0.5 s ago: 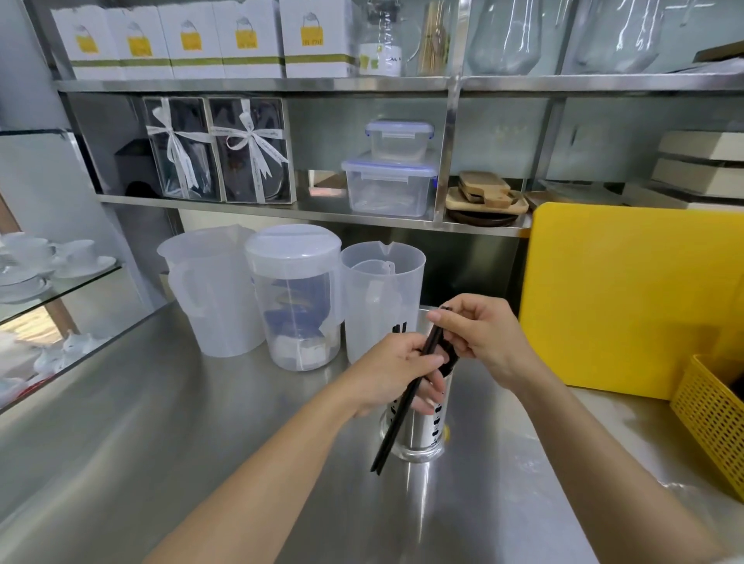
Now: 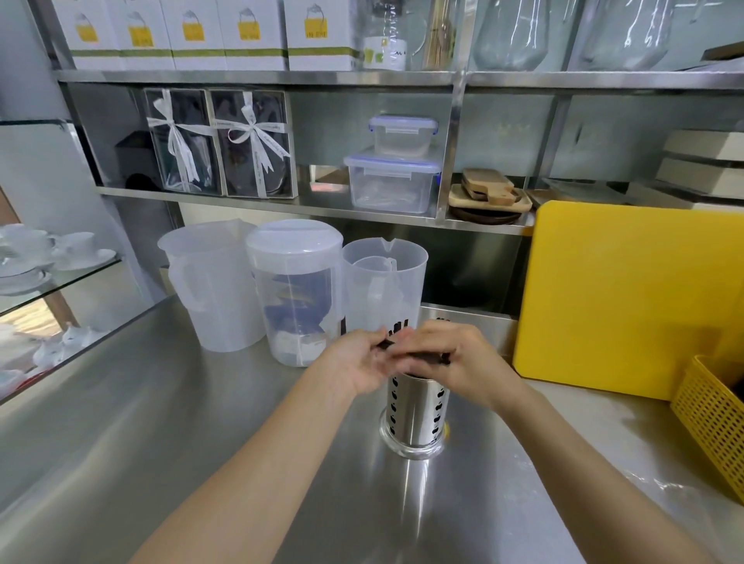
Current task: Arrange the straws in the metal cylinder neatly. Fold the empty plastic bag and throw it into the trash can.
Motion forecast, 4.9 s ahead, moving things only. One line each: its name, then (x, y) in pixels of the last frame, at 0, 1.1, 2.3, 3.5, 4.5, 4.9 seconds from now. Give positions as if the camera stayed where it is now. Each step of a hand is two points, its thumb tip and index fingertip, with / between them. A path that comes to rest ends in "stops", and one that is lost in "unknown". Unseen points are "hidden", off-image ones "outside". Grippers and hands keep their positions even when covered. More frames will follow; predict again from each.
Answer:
small bunch of black straws: (415, 354) (442, 354) hidden hidden hidden hidden
clear plastic bag: (616, 483) (616, 483) outside outside outside outside
left hand: (389, 329)/(397, 329) (447, 339)/(464, 317) outside/(536, 535) outside (497, 486)/(485, 484) outside
right hand: (396, 365)/(382, 345) (443, 340)/(435, 341) outside outside outside outside

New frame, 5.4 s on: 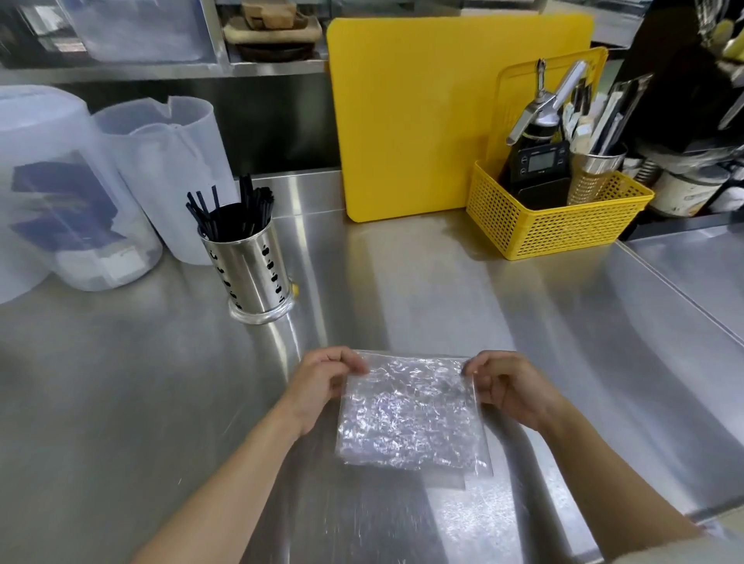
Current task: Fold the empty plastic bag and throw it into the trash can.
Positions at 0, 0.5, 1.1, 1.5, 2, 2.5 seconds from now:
clear plastic bag: (412, 414) (414, 389) (475, 450) (651, 452) outside outside
left hand: (347, 372)/(366, 374) (382, 392)/(374, 366) (427, 432)/(414, 436) (591, 436)/(588, 438) outside outside
right hand: (476, 378)/(467, 377) (467, 391)/(481, 393) (549, 454)/(548, 465) (743, 468)/outside outside outside

